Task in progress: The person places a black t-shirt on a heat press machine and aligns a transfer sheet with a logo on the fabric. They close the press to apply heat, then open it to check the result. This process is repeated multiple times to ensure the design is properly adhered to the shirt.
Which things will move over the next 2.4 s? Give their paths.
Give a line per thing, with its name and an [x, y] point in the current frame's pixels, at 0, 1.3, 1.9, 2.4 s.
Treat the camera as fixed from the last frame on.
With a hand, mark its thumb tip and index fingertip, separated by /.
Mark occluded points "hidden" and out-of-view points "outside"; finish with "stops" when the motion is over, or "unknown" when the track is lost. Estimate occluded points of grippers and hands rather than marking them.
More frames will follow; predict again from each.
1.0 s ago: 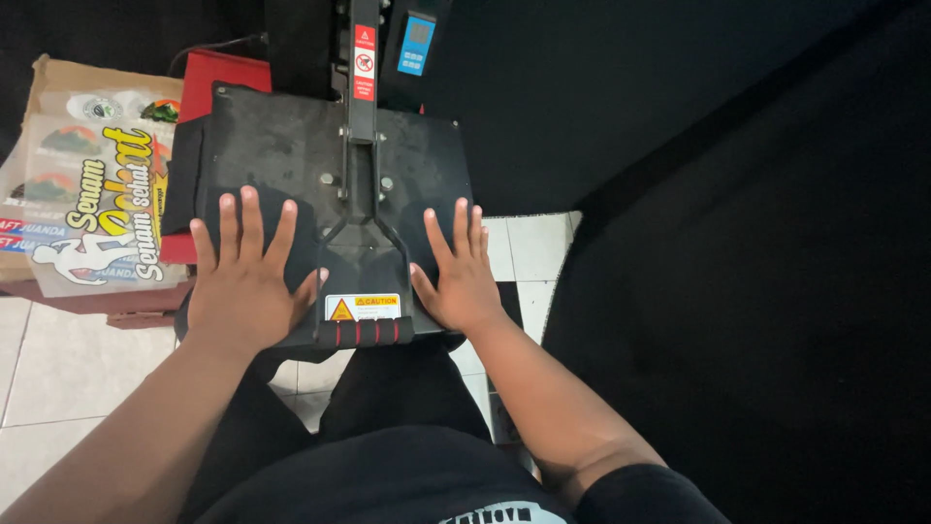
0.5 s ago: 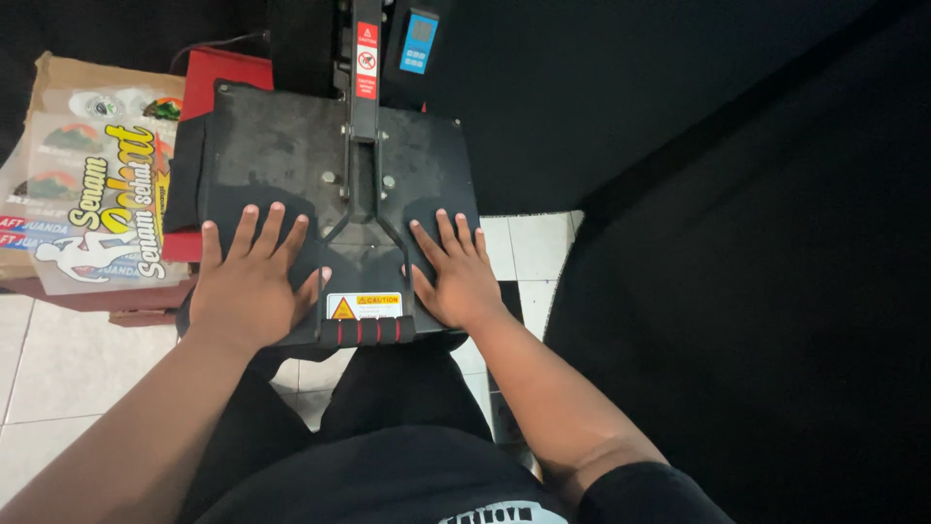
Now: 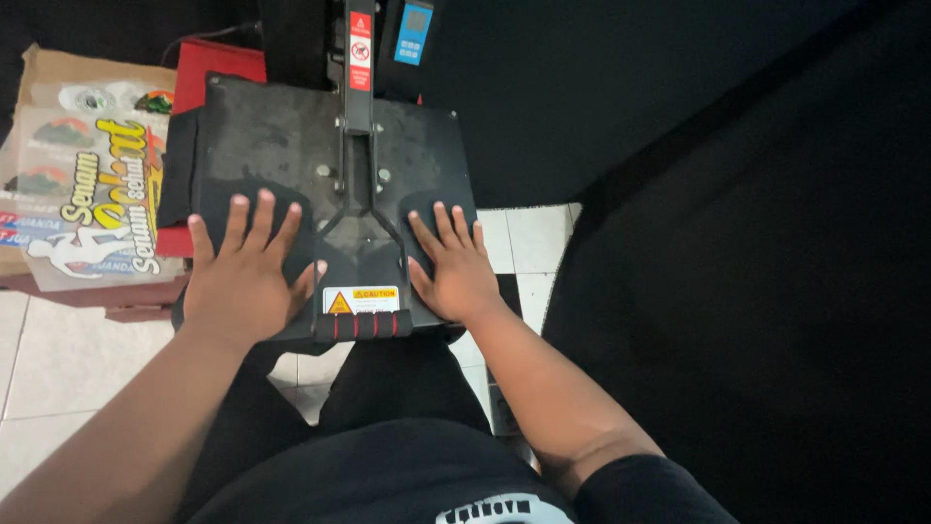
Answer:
left hand: [317, 263]/[297, 202] [281, 263]/[234, 213] [299, 268]/[273, 220] [302, 333]/[274, 278]
right hand: [410, 262]/[415, 211] [445, 252]/[459, 216] [416, 342]/[434, 291] [412, 251]/[431, 211]

